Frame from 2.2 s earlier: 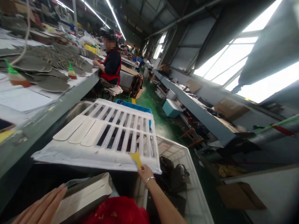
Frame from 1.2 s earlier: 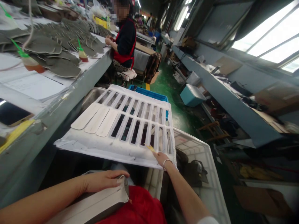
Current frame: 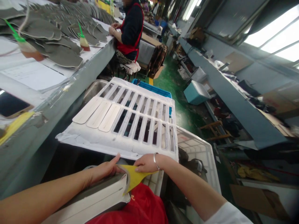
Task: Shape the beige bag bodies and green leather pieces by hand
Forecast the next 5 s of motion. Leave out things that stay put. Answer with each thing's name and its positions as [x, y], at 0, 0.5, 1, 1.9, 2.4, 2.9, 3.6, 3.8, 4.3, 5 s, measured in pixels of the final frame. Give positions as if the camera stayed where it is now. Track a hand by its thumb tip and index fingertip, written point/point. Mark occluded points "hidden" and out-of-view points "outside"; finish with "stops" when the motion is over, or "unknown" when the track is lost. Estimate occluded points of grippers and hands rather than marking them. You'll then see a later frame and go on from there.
yellow forked plastic scraper: [134, 176] [130, 176] [129, 180] [129, 187] [130, 182] [137, 194] [156, 217] [151, 220] [140, 205] [132, 200]
green bag body with beige bottom: [91, 201] [90, 202] [86, 209] [82, 215] [84, 213] [91, 220] outside outside outside [65, 223]
left hand: [120, 153]/[128, 179] [121, 159]/[125, 176] [119, 166]/[120, 177] [116, 177]/[120, 178] [119, 174]/[120, 180] [126, 186]/[125, 178] [126, 195]/[124, 173] [122, 214]/[122, 173] [120, 203]/[127, 175] [110, 206]/[125, 177]
right hand: [135, 171]/[134, 171] [122, 162]/[129, 165] [120, 164]/[127, 169] [119, 171]/[126, 175] [116, 169]/[125, 174] [125, 179]/[135, 182] [159, 215]/[147, 204] [154, 218]/[145, 209] [140, 209]/[137, 195] [130, 202]/[131, 195]

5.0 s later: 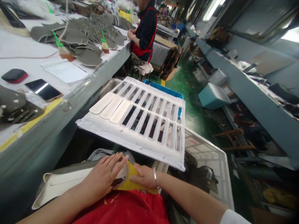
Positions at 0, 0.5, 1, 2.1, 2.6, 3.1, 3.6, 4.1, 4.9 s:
yellow forked plastic scraper: [131, 179] [128, 186] [128, 182] [141, 171] [141, 167] [133, 155] [147, 174] [131, 163] [73, 163]
left hand: [112, 180]/[127, 158] [115, 197]/[124, 160] [115, 188]/[124, 159] [114, 188]/[120, 159] [115, 185]/[120, 156] [116, 179]/[120, 155] [113, 189]/[118, 159] [113, 188]/[117, 158] [23, 183]/[54, 167]
right hand: [129, 179]/[131, 175] [126, 186]/[128, 179] [127, 182]/[127, 176] [135, 171]/[130, 167] [134, 164]/[132, 161] [124, 156]/[125, 157] [140, 167]/[140, 172] [119, 161]/[122, 162] [66, 154]/[77, 154]

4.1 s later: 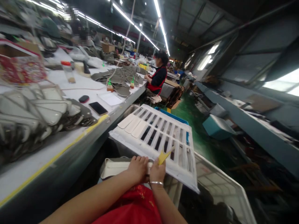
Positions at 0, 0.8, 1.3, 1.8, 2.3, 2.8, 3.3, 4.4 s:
yellow forked plastic scraper: [162, 159] [120, 156] [108, 154] [112, 159] [119, 161] [115, 160] [120, 163] [123, 195]
green bag body with beige bottom: [122, 168] [127, 168] [128, 169] [129, 171] [130, 165] [127, 164] [131, 164] [132, 171]
left hand: [147, 178]/[147, 158] [97, 161]/[108, 158] unknown
right hand: [154, 156]/[155, 159] [118, 149]/[121, 151] [97, 153]/[105, 152] [100, 156]/[107, 155] [107, 156]/[113, 157] [103, 153]/[109, 155] [111, 154]/[114, 158] [120, 187]/[119, 190]

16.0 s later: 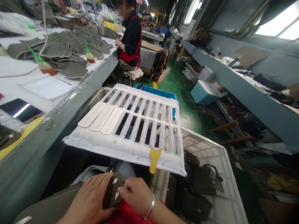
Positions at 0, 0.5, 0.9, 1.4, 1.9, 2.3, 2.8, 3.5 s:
oval green leather panel with white tabs: [65, 204] [70, 200] [73, 195] [68, 202] [62, 210] [63, 212] [63, 208] [77, 205]
left hand: [110, 201]/[114, 176] [111, 204]/[116, 175] [111, 200]/[114, 175] [111, 204]/[114, 175] [111, 202]/[114, 178] [110, 202]/[114, 178] [108, 206]/[115, 181] outside/[70, 188]
right hand: [120, 191]/[126, 198] [122, 177]/[124, 173] [122, 179]/[122, 172] [125, 179]/[127, 181] [121, 184]/[123, 188] [121, 188]/[124, 191] [121, 185]/[127, 184] outside/[87, 180]

